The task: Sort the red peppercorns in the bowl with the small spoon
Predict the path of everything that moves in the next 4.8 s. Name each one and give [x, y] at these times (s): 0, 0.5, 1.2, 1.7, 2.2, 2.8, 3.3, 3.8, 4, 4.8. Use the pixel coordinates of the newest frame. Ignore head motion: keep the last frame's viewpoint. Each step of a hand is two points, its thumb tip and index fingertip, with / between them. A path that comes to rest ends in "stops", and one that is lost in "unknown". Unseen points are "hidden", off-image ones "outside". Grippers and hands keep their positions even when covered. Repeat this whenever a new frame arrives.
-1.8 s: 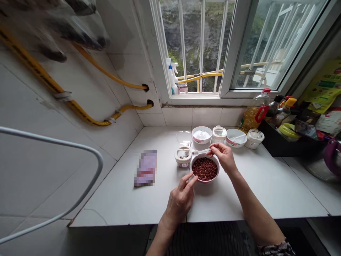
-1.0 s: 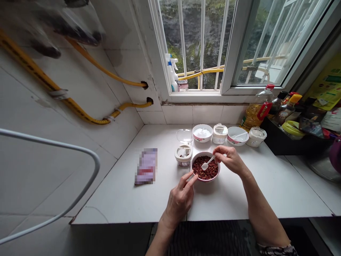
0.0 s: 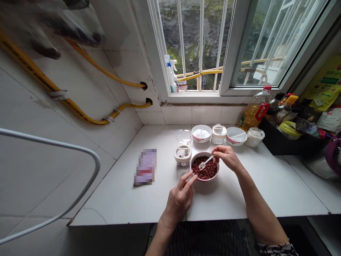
small white plastic spoon: [206, 161] [205, 162] [203, 154] [198, 149] [200, 161] [202, 160] [202, 152] [192, 150] [202, 145] [190, 154]
right hand: [212, 154]/[212, 155] [211, 155]/[210, 157] [210, 148]/[210, 149] [207, 149]/[204, 149] [208, 156]/[205, 160] [209, 153]/[208, 155] [211, 147]/[210, 148] [203, 151]/[198, 153] [212, 146]/[208, 146] [200, 155]/[193, 156]

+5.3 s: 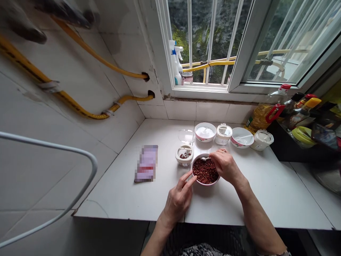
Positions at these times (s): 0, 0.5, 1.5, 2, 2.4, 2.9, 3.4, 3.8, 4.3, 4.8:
small white plastic spoon: [207, 158] [206, 164] [203, 152] [205, 154] [203, 163] [205, 163] [204, 164] [204, 164] [203, 155] [199, 152]
right hand: [214, 157]/[208, 161] [214, 157]/[211, 161] [215, 149]/[213, 150] [216, 153]/[213, 153] [212, 159]/[208, 163] [214, 157]/[211, 159] [212, 159]/[210, 160] [212, 158]/[210, 160] [214, 151]/[212, 152] [212, 152]/[208, 153]

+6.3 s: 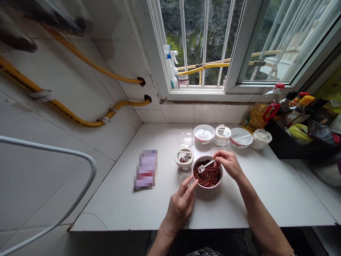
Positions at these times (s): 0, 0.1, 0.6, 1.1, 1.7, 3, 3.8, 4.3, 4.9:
small white plastic spoon: [206, 165] [206, 164] [192, 158] [205, 166] [203, 168] [194, 157] [203, 167] stops
right hand: [215, 159]/[213, 160] [215, 157]/[214, 159] [202, 159]/[196, 162] [213, 161]/[210, 165] [211, 163]/[209, 165] [205, 158]/[200, 161] [212, 161]/[210, 164] [212, 160]/[210, 162] [213, 158]/[210, 162]

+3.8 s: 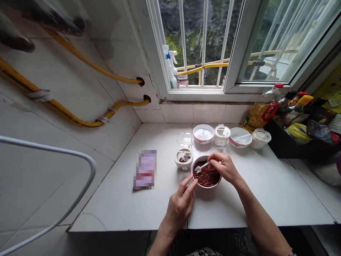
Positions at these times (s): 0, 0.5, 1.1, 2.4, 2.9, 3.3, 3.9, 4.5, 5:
small white plastic spoon: [202, 166] [203, 165] [204, 164] [207, 163] [206, 166] [206, 167] [206, 166] [192, 157] [204, 170]
right hand: [212, 161]/[209, 164] [211, 160]/[209, 162] [213, 158]/[209, 162] [216, 157]/[212, 161] [214, 159]/[211, 164] [214, 160]/[211, 164] [214, 159]/[212, 162] [202, 158]/[197, 161] [212, 162]/[209, 166]

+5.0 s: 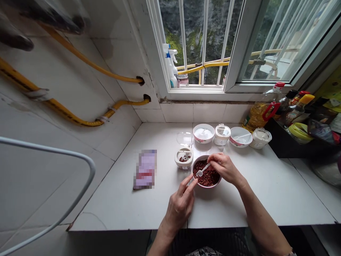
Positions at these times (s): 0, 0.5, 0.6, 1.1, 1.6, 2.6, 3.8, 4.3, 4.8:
small white plastic spoon: [204, 169] [205, 167] [205, 167] [205, 166] [206, 164] [203, 165] [202, 169] [204, 164] [192, 155]
right hand: [212, 161]/[209, 165] [213, 159]/[210, 163] [213, 159]/[210, 163] [214, 158]/[211, 162] [214, 157]/[212, 159] [212, 159]/[207, 162] [210, 162]/[208, 165] [213, 157]/[210, 159] [201, 156]/[197, 157]

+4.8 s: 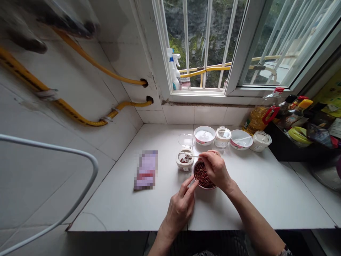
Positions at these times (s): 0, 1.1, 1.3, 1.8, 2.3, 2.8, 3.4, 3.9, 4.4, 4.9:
small white plastic spoon: [193, 156] [208, 165] [209, 164] [207, 167] [207, 167] [206, 167] [204, 170] [205, 165] [196, 156] [202, 169]
right hand: [203, 157]/[198, 158] [217, 158]/[213, 162] [217, 159]/[213, 162] [215, 161]/[212, 165] [215, 161]/[212, 165] [214, 162]/[212, 164] [211, 163]/[209, 165] [213, 158]/[211, 159] [207, 157]/[202, 160] [211, 163]/[207, 168]

